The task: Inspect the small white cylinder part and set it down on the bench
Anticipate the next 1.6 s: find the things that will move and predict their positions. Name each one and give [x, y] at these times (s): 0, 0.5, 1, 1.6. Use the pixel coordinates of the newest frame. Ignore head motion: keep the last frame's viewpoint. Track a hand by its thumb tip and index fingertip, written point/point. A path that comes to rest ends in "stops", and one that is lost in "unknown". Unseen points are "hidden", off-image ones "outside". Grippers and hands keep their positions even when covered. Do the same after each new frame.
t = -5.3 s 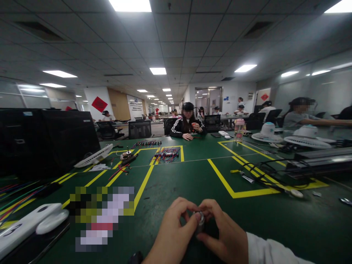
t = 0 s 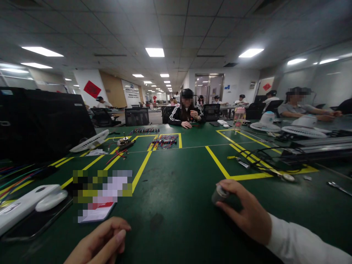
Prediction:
small white metal cylinder: [219, 194] [194, 204] [195, 203] [202, 198]
right hand: [225, 204]/[224, 187] [194, 218]/[194, 190] [194, 216]/[196, 193] [203, 209]/[203, 189]

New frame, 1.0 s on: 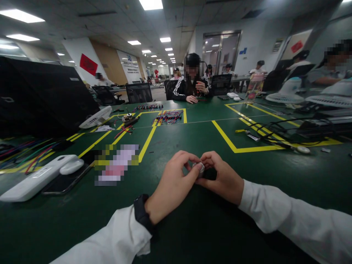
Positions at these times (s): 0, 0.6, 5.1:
small white metal cylinder: [199, 170] [206, 166] [196, 172]
left hand: [199, 165]/[202, 166] [192, 171]/[198, 169] unknown
right hand: [198, 181]/[201, 162] [206, 176]/[207, 159] [199, 183]/[196, 170]

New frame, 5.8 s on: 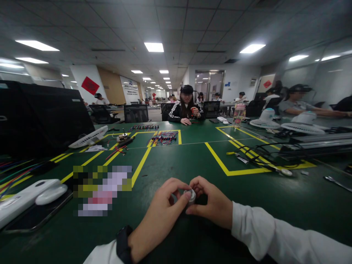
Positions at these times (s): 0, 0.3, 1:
small white metal cylinder: [190, 198] [190, 198] [196, 190]
left hand: [189, 192]/[194, 192] [188, 188]/[191, 189] [186, 199]/[190, 200]
right hand: [188, 215]/[189, 192] [187, 215]/[189, 192] [193, 199]/[197, 185]

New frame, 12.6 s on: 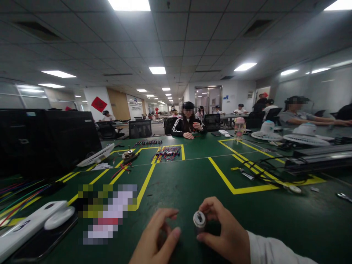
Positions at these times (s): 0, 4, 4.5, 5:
small white metal cylinder: [200, 222] [308, 200] [262, 198] [195, 215]
right hand: [202, 239]/[202, 213] [311, 190]/[308, 182] [269, 206]/[266, 190] [199, 228]/[194, 198]

